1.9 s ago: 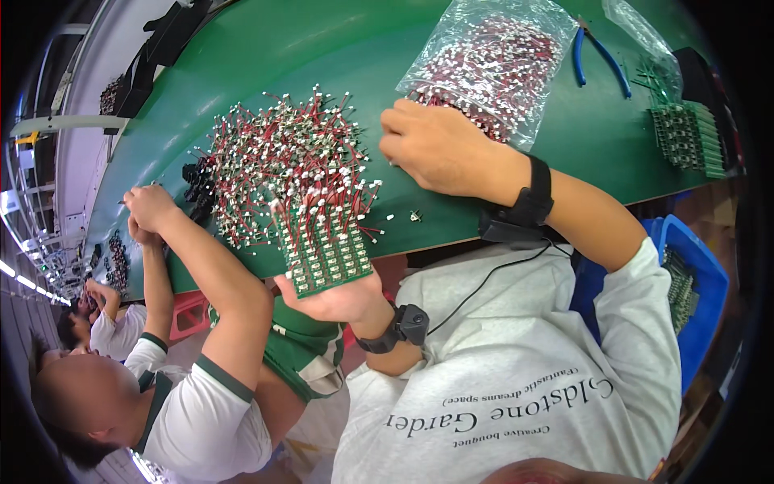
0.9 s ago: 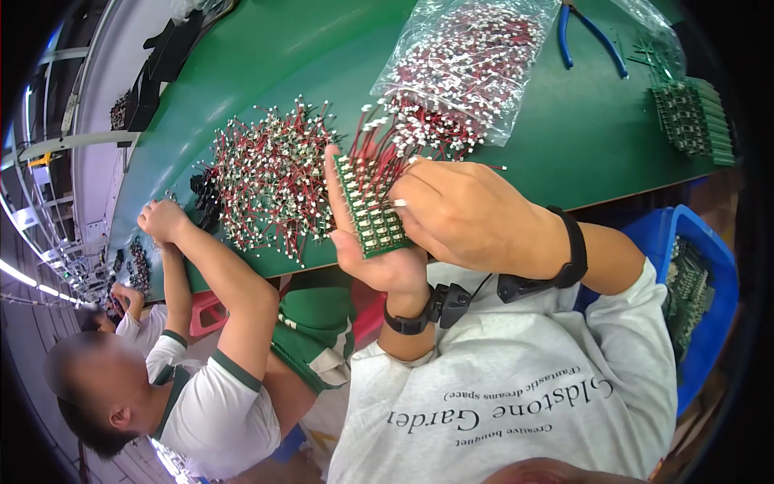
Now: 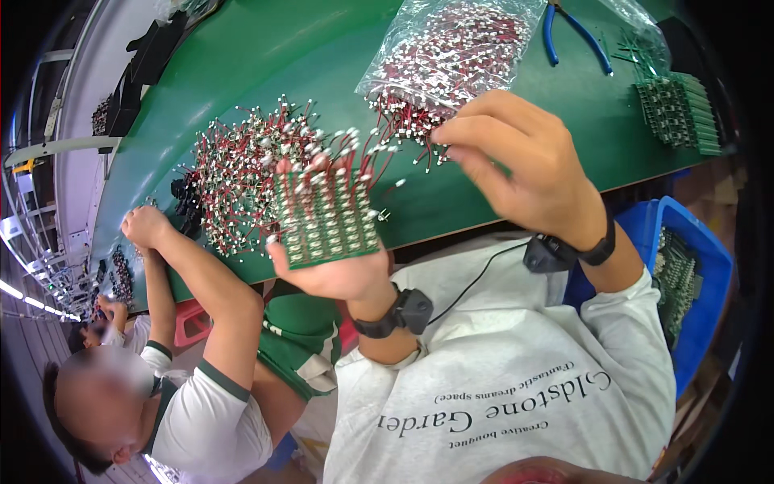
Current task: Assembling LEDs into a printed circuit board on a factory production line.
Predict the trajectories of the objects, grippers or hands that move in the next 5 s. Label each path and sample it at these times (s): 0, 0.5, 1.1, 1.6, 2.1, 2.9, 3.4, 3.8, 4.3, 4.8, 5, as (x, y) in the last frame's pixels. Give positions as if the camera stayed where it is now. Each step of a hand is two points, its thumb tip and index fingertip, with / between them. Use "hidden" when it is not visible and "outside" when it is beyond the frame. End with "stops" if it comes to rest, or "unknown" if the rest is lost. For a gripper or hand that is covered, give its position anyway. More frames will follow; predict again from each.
green circuit board panel: (327, 218) (324, 231) (343, 222) (369, 213) (394, 202) (379, 208) (343, 215) (347, 212) (358, 204) (396, 194) (404, 194)
red wire with white connector: hidden (430, 157) (388, 208) (402, 189) (409, 195) (373, 193) hidden hidden hidden hidden hidden
red wire with white connector: hidden hidden (474, 162) (474, 162) (474, 162) (474, 162) (461, 157) (457, 162) (450, 192) (445, 195) (453, 190)
left hand: (266, 250)/(284, 165) (263, 259)/(281, 185) (285, 252)/(299, 176) (308, 247)/(324, 161) (333, 228)/(351, 143) (316, 233)/(344, 148) (278, 238)/(310, 163) (283, 235)/(315, 160) (291, 227)/(325, 151) (308, 226)/(364, 133) (320, 219)/(370, 131)
right hand: (460, 154)/(448, 141) (446, 166)/(444, 162) (404, 239)/(394, 233) (416, 221)/(412, 210) (433, 210)/(421, 185) (419, 213)/(391, 190) (468, 170)/(466, 159) (466, 171)/(468, 164) (462, 193)/(462, 186) (449, 215)/(451, 205) (452, 215)/(455, 208)

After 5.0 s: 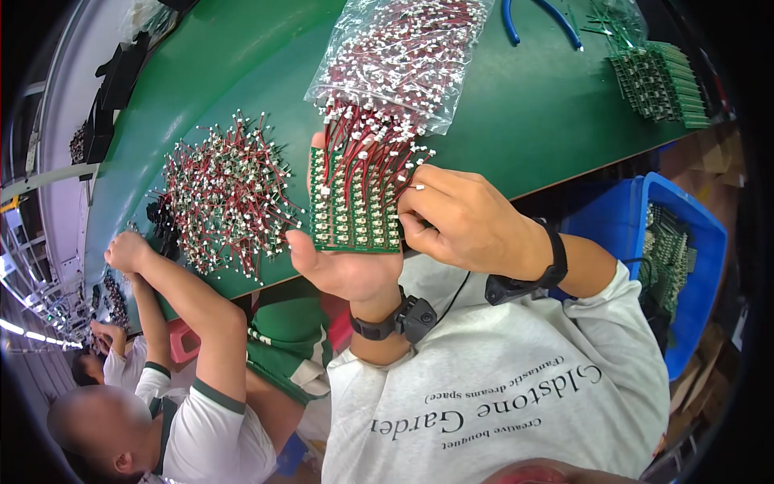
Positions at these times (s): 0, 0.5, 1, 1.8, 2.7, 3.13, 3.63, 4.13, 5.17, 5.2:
green circuit board panel: (354, 203) (368, 203) (367, 206) (281, 253) (345, 197) (389, 165) (395, 169) (382, 187) (266, 248) (269, 246)
red wire with white connector: hidden hidden hidden (357, 151) (347, 177) (421, 136) (424, 145) (389, 164) hidden hidden
left hand: (271, 240)/(316, 142) (312, 230)/(339, 134) (304, 236)/(339, 142) (232, 279)/(248, 200) (282, 241)/(307, 151) (348, 194)/(350, 111) (385, 188)/(357, 111) (356, 211)/(343, 118) (229, 283)/(218, 214) (230, 280)/(221, 209)
right hand: (410, 218)/(411, 211) (418, 218)/(413, 209) (423, 214)/(412, 210) (383, 163)/(385, 161) (367, 209)/(363, 202) (427, 186)/(440, 183) (440, 198)/(448, 188) (409, 203)/(403, 191) (364, 178)/(355, 172) (359, 175)/(349, 171)

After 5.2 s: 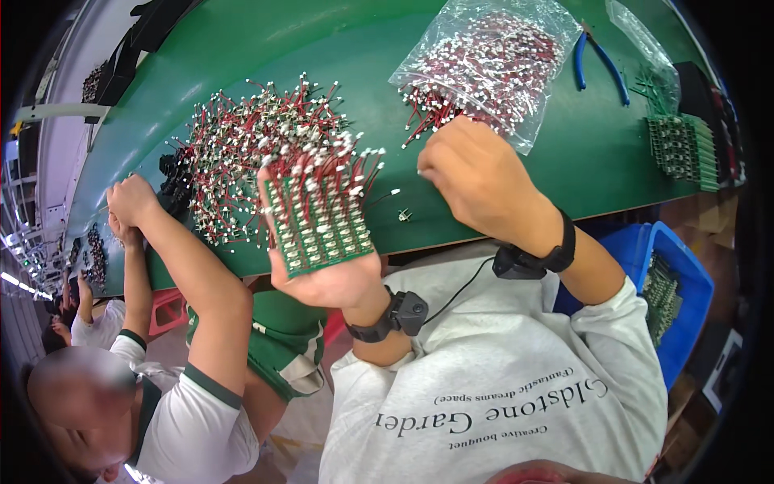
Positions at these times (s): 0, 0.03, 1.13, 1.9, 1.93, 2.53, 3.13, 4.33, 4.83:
green circuit board panel: (318, 223) (323, 221) (449, 183) (334, 223) (335, 224) (339, 218) (388, 199) (434, 196) (437, 195)
red wire with white connector: (421, 171) (423, 166) (462, 204) hidden hidden hidden hidden hidden hidden
red wire with white connector: hidden hidden hidden hidden hidden (420, 133) (407, 208) (454, 221) (456, 222)
left hand: (269, 254)/(265, 174) (273, 251)/(271, 169) (431, 205)/(407, 116) (278, 246)/(281, 174) (279, 247)/(282, 173) (284, 242)/(288, 170) (334, 224)/(346, 136) (385, 205)/(402, 123) (386, 206)/(408, 124)
right hand: (437, 172)/(434, 164) (437, 169)/(434, 161) (476, 212)/(467, 191) (467, 160)/(461, 155) (464, 162)/(458, 158) (439, 131)/(434, 122) (439, 214)/(429, 202) (467, 216)/(454, 195) (463, 215)/(451, 198)

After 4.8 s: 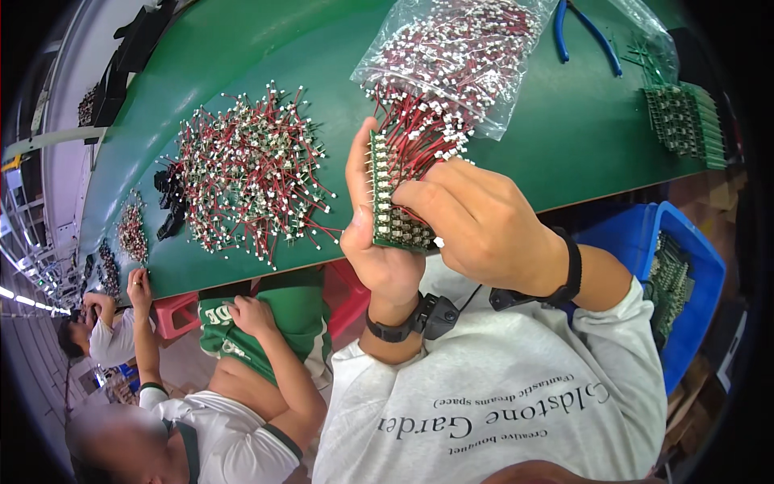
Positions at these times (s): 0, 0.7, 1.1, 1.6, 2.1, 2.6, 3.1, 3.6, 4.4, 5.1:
green circuit board panel: (395, 196) (315, 221) (330, 200) (359, 211) (382, 208) (392, 194) (377, 200) (306, 213) (319, 214) (348, 208)
red wire with white connector: hidden hidden (367, 230) (409, 197) (433, 189) (421, 217) (398, 224) hidden hidden hidden
red wire with white connector: hidden hidden hidden hidden hidden hidden hidden (417, 128) (400, 140) (412, 202)
left hand: (339, 214)/(363, 124) (262, 248)/(265, 176) (273, 227)/(281, 154) (298, 242)/(299, 149) (325, 254)/(313, 139) (344, 221)/(336, 124) (318, 221)/(332, 131) (239, 253)/(270, 164) (243, 262)/(280, 155) (267, 267)/(294, 152)
right hand: (428, 213)/(406, 199) (455, 199)/(441, 196) (390, 232)/(376, 226) (416, 222)/(411, 213) (432, 220)/(430, 211) (431, 221)/(426, 211) (414, 214)/(415, 209) (443, 137)/(432, 124) (408, 155)/(409, 135) (422, 225)/(412, 218)

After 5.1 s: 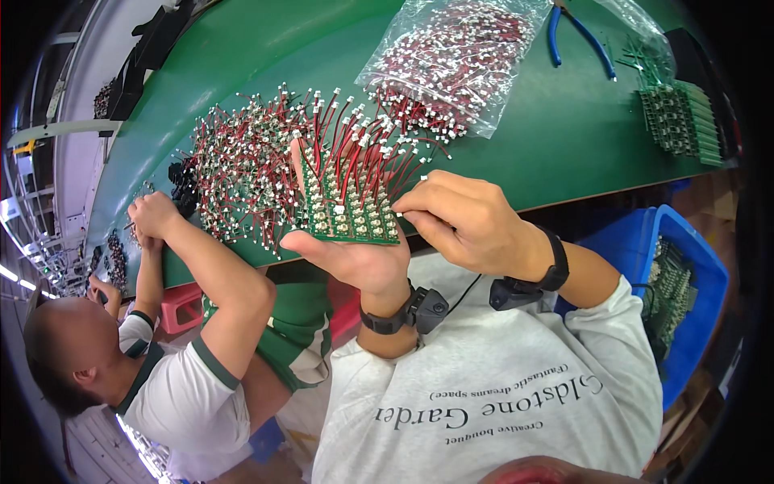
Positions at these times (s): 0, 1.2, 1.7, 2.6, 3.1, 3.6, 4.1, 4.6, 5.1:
green circuit board panel: (347, 197) (381, 189) (367, 197) (317, 215) (346, 207) (366, 199) (385, 193) (397, 191) (402, 194)
red wire with white connector: (406, 194) (432, 191) (410, 196) hidden hidden hidden hidden hidden hidden
red wire with white connector: hidden hidden hidden (407, 144) (365, 240) (385, 229) (402, 241) (398, 235) (409, 198)
left hand: (270, 246)/(301, 146) (302, 218)/(342, 126) (289, 229)/(335, 134) (257, 253)/(281, 174) (283, 252)/(307, 160) (329, 236)/(347, 168) (360, 222)/(351, 141) (362, 203)/(378, 130) (370, 209)/(379, 129)
right hand: (415, 216)/(405, 207) (430, 217)/(435, 215) (413, 221)/(420, 218) (422, 145)/(416, 140) (391, 229)/(385, 226) (392, 221)/(392, 214) (418, 223)/(413, 214) (425, 223)/(417, 210) (431, 212)/(423, 205)

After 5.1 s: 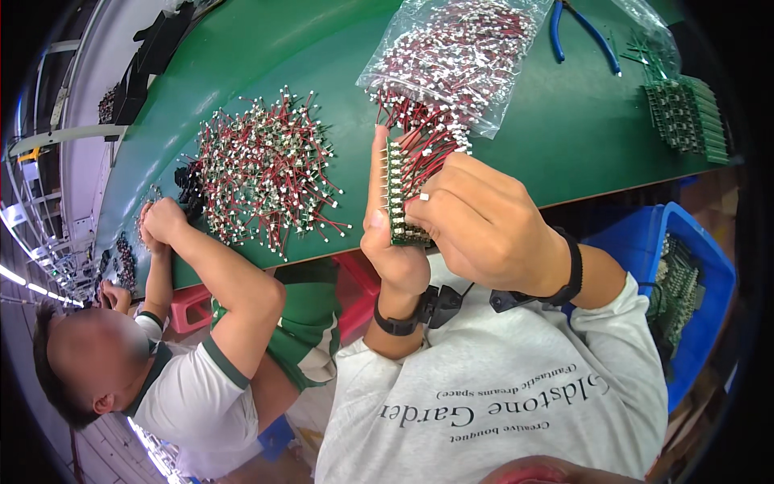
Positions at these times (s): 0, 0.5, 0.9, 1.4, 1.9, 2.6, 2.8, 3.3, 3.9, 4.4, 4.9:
green circuit board panel: (405, 196) (353, 204) (312, 223) (324, 218) (342, 203) (378, 196) (390, 196) (395, 202) (307, 238) (311, 227) (342, 212)
red wire with white connector: hidden hidden (378, 139) (352, 125) (368, 238) (404, 202) (421, 198) (418, 206) hidden hidden hidden
red wire with white connector: hidden hidden hidden hidden hidden hidden hidden hidden (390, 105) (370, 119) (381, 209)
left hand: (373, 213)/(382, 131) (299, 226)/(318, 147) (268, 255)/(275, 190) (275, 239)/(290, 174) (298, 229)/(306, 157) (350, 219)/(343, 142) (367, 218)/(357, 138) (365, 227)/(360, 138) (266, 266)/(268, 201) (270, 254)/(274, 189) (295, 244)/(300, 162)
right hand: (434, 215)/(425, 208) (427, 177)/(421, 163) (403, 144)/(396, 140) (368, 125)/(361, 117) (388, 234)/(381, 229) (415, 225)/(410, 218) (429, 228)/(420, 219) (429, 227)/(416, 218) (414, 108)/(397, 98) (394, 115)/(381, 109) (389, 236)/(382, 229)

